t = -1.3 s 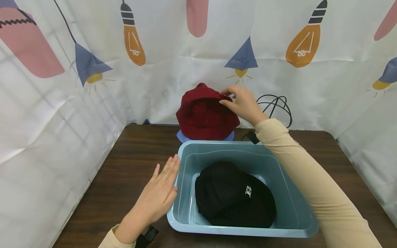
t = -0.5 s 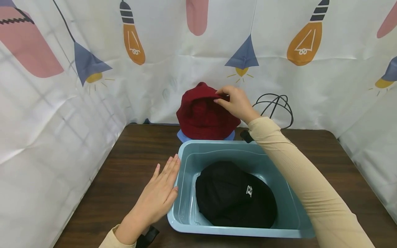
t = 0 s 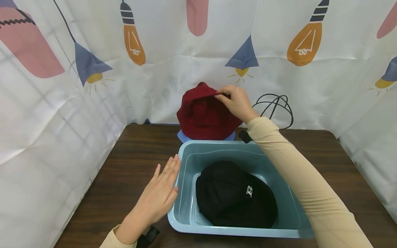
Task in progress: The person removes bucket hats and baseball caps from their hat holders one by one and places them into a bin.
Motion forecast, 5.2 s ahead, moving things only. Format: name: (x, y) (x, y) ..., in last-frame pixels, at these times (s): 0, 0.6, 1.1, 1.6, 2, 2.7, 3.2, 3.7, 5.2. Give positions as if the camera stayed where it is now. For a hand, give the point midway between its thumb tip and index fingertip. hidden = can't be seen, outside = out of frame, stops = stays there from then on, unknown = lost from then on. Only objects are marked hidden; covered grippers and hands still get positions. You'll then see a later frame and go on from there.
dark red bucket hat: (208, 113) (210, 110) (213, 112) (214, 115) (216, 115) (222, 117) (227, 120) (230, 122) (239, 134)
right hand: (210, 95) (213, 86) (210, 88) (210, 96) (215, 95) (219, 96) (226, 98) (234, 100) (253, 101)

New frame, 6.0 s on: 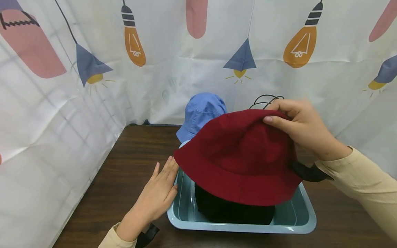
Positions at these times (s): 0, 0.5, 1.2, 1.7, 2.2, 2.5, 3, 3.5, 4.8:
dark red bucket hat: (241, 158) (245, 178) (244, 195) (234, 179) (231, 180) (230, 181) (227, 186) (227, 185) (229, 181)
right hand: (259, 121) (260, 141) (247, 156) (233, 155) (229, 160) (227, 163) (223, 170) (223, 169) (226, 152)

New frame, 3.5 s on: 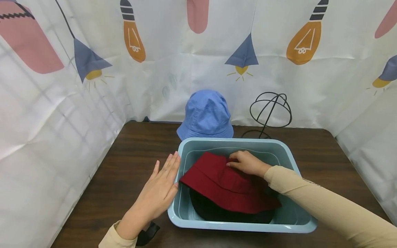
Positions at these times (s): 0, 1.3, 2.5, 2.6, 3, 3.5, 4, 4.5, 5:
right hand: (224, 167) (227, 150) (228, 135) (228, 133) (224, 122) (222, 109) (215, 102) (211, 105) (212, 106)

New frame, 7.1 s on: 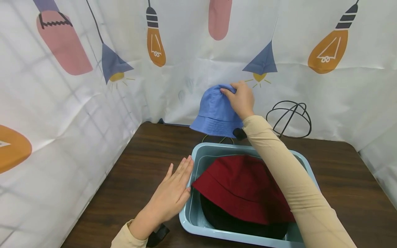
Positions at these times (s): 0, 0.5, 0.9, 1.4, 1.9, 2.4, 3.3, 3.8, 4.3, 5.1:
light blue bucket hat: (220, 112) (223, 106) (233, 104) (234, 107) (232, 108) (236, 107) (248, 108) (260, 143) (273, 180) (254, 187)
right hand: (219, 91) (232, 84) (244, 79) (234, 81) (228, 91) (233, 83) (257, 80) unknown

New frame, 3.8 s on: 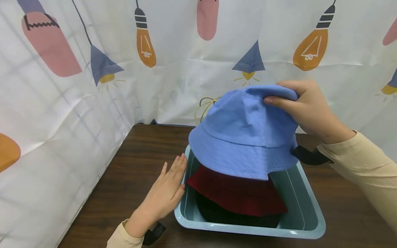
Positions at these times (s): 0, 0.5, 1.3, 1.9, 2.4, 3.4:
light blue bucket hat: (247, 137) (260, 171) (244, 181) (248, 173) (239, 177) (240, 184)
left hand: (179, 173) (180, 173) (185, 169) (240, 176) (235, 179) (230, 185)

